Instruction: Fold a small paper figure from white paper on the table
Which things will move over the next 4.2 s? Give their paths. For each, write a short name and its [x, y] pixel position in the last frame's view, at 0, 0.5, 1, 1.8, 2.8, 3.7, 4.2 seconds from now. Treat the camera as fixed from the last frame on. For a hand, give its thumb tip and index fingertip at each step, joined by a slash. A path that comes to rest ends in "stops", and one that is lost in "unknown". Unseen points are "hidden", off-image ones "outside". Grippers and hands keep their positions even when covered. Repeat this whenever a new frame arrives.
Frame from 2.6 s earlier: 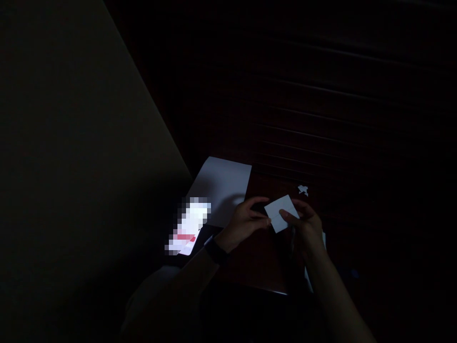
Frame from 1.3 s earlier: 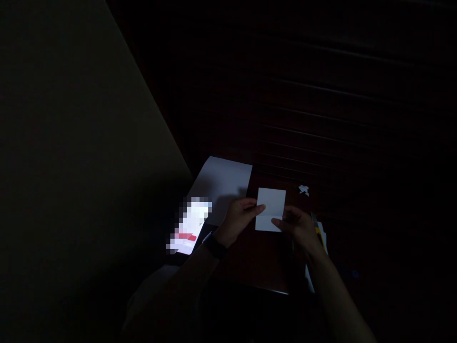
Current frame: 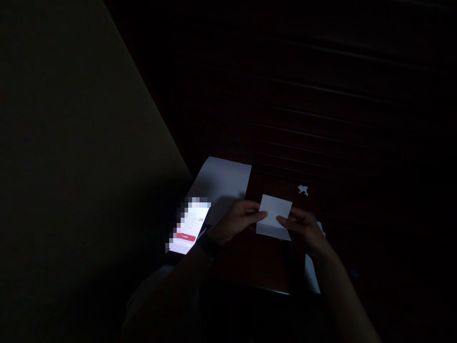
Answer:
small white folding paper: [274, 217] [271, 209] [259, 211] [261, 221] [261, 224] [260, 218] [261, 217]
left hand: [267, 214]/[270, 213] [258, 198]/[263, 195] [261, 202]/[259, 196] [268, 210]/[265, 203] [269, 218]/[268, 209] [265, 208]/[263, 202] [263, 206]/[264, 202]
right hand: [282, 219]/[277, 211] [286, 215]/[279, 209] [277, 223]/[272, 207] [272, 219]/[272, 208] [276, 212]/[277, 213] [268, 221]/[268, 212] [267, 220]/[269, 212]

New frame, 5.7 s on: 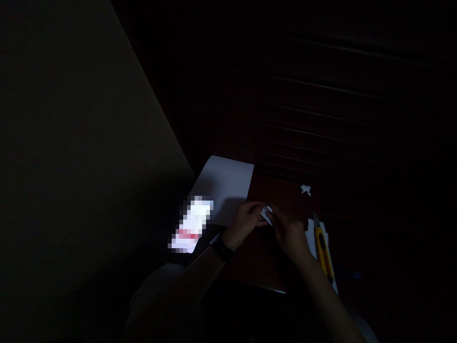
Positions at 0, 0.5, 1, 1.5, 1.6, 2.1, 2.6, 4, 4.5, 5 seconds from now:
small white folding paper: [267, 214] [269, 217] [269, 213] [275, 215] [275, 215] [275, 217] [276, 218] [277, 216] [276, 218] [274, 220]
left hand: [266, 206]/[269, 207] [266, 212]/[268, 209] [266, 211]/[269, 207] [273, 217]/[274, 206] [273, 217]/[274, 208] [271, 216]/[274, 215] stops
right hand: [273, 220]/[268, 205] [274, 220]/[268, 207] [276, 215]/[269, 204] [282, 218]/[277, 210] [283, 218]/[279, 211] [286, 220]/[281, 214] [279, 221]/[278, 217] [281, 219]/[279, 217] [279, 219]/[277, 216] [278, 221]/[276, 222]

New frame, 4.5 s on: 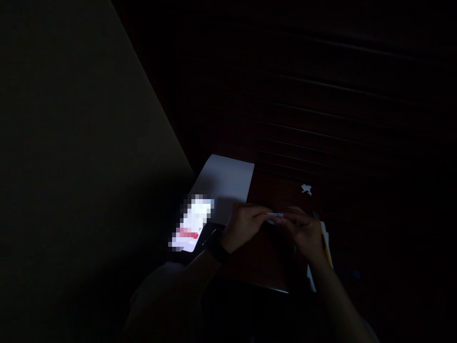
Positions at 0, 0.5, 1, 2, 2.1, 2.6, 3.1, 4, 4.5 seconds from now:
small white folding paper: [276, 217] [274, 220] [270, 225] [266, 230] [266, 230] [263, 226] [266, 226] [279, 211] [278, 217]
left hand: [271, 214]/[278, 216] [271, 216]/[274, 217] [274, 212]/[271, 216] [273, 211]/[271, 212] [273, 210]/[271, 211] [268, 208]/[267, 207] [269, 208]/[267, 208] [282, 225]/[275, 211] [281, 235]/[277, 220]
right hand: [279, 219]/[277, 216] [278, 221]/[276, 222] [274, 223]/[273, 230] [269, 225]/[267, 242] [270, 224]/[270, 244] [267, 223]/[269, 244] [271, 224]/[269, 234] [285, 214]/[282, 220] [285, 216]/[287, 225]

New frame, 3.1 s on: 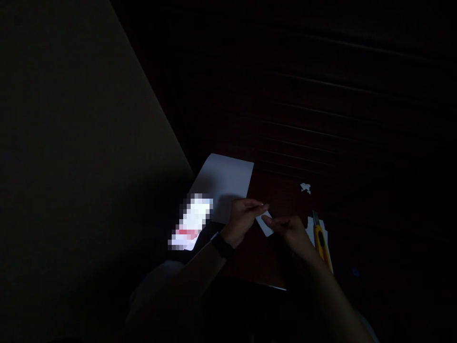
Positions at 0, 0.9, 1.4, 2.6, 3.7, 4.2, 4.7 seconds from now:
small white folding paper: [265, 224] [278, 209] [278, 215] [271, 214] [272, 217] [267, 213] [269, 214]
left hand: [268, 206]/[266, 206] [281, 223]/[274, 209] [280, 233]/[276, 218] [270, 218]/[270, 210] [270, 214]/[272, 208] [263, 209]/[265, 208] [271, 218]/[272, 208]
right hand: [270, 222]/[268, 232] [284, 212]/[281, 218] [284, 214]/[287, 223] [281, 217]/[280, 205] [279, 227]/[278, 210] [282, 224]/[282, 205] [277, 223]/[276, 212]

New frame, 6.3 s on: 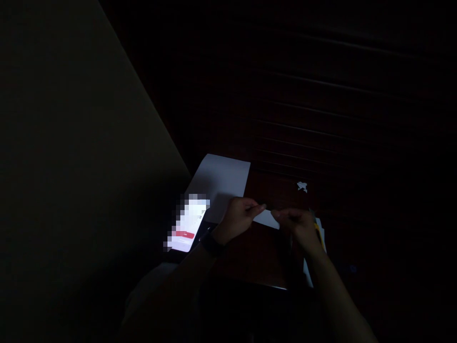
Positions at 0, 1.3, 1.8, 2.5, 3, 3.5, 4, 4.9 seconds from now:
small white folding paper: [267, 218] [266, 214] [268, 217] [269, 214] [267, 213] [269, 207] [269, 209] [263, 239]
left hand: [266, 205]/[261, 215] [263, 202]/[263, 216] [267, 205]/[266, 215] [268, 213]/[268, 207] [264, 206]/[264, 204] [263, 209]/[264, 201] [268, 207]/[262, 205] [259, 258]/[261, 230]
right hand: [277, 213]/[276, 217] [276, 216]/[277, 201] [277, 213]/[276, 204] [286, 205]/[285, 208] [282, 209]/[280, 205] [285, 207]/[286, 200] [278, 212]/[277, 207] [282, 228]/[279, 218]

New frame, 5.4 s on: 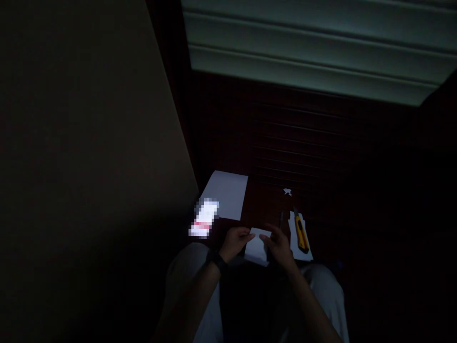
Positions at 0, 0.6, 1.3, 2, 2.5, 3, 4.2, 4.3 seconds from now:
small white folding paper: [258, 246] [259, 213] [261, 201] [261, 200] [261, 201] [260, 203] [263, 193] [264, 194]
left hand: [256, 233]/[253, 231] [255, 201]/[256, 201] [261, 198]/[261, 200] [258, 193]/[261, 191] [256, 193]/[261, 192] [261, 196]/[262, 196] [257, 189]/[260, 188] [261, 193]/[260, 186]
right hand: [264, 234]/[267, 224] [262, 213]/[261, 211] [267, 194]/[266, 191] [272, 195]/[269, 191] [275, 197]/[271, 196] [268, 196]/[267, 199] stops

